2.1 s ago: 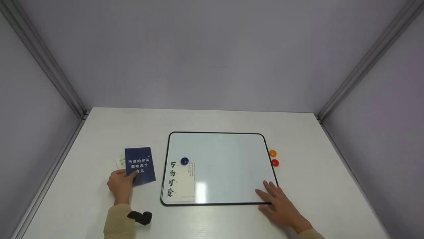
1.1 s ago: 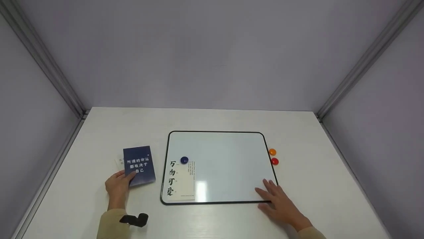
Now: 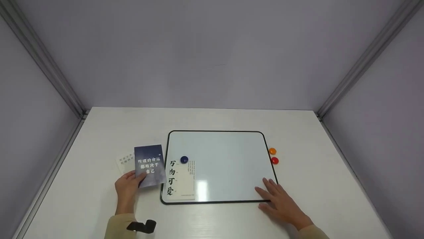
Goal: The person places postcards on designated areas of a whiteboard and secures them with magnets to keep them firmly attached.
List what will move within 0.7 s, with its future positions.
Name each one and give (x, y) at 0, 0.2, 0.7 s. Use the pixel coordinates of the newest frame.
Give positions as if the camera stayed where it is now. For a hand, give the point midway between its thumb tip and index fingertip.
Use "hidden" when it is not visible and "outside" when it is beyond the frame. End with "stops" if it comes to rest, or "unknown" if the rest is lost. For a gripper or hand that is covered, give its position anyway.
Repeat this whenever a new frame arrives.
dark blue postcard with white text: (150, 165) (154, 164) (159, 164)
left hand: (143, 171) (147, 170) (152, 169)

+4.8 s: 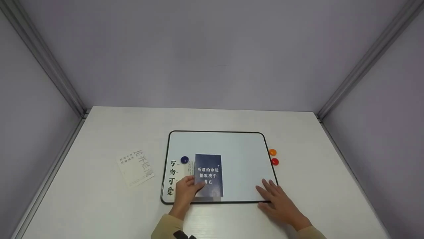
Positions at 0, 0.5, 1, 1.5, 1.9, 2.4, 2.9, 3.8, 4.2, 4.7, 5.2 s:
dark blue postcard with white text: (209, 175) (215, 177) (219, 178) (216, 179) stops
left hand: (202, 178) (209, 180) (213, 180) (210, 182) (210, 181) (210, 181) (209, 182) (208, 182) (208, 182) (208, 179) (218, 189)

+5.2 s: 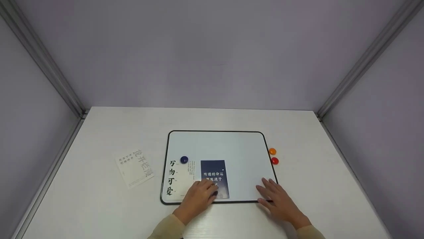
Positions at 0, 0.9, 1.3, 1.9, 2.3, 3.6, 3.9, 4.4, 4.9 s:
right hand: (258, 190) (260, 184) (263, 181) (268, 173) (272, 170) (276, 163) (276, 160) stops

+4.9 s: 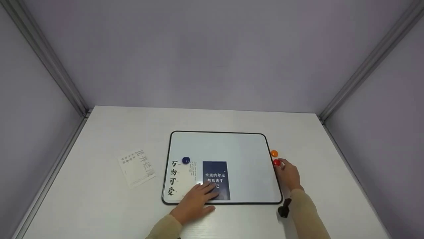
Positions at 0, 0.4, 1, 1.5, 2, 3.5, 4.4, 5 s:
red round magnet: (277, 163) (277, 163) (277, 162) (276, 161) (270, 158) (248, 160) (237, 159) (230, 160)
right hand: (277, 162) (277, 162) (276, 161) (275, 159) (270, 158) (249, 160) (238, 159) (230, 159)

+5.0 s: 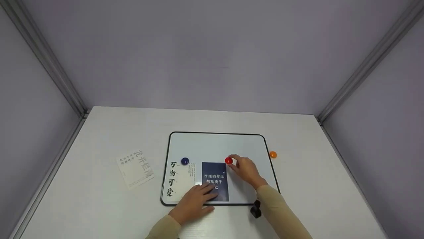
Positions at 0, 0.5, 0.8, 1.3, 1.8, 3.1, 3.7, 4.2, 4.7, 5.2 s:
red round magnet: (229, 161) (221, 162) (218, 162) (216, 161) stops
right hand: (229, 160) (222, 161) (219, 161) (217, 161) (216, 160) (214, 160) (218, 161) (222, 164) (227, 171) (235, 178)

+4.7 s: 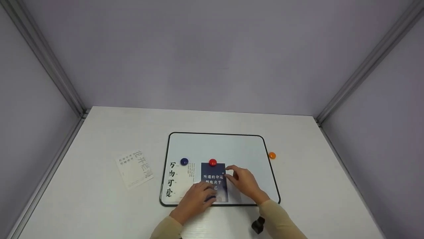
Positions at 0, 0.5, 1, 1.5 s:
left hand: (217, 194) (208, 190) (200, 186) (194, 184)
right hand: (226, 171) (234, 178) (241, 182) (246, 185)

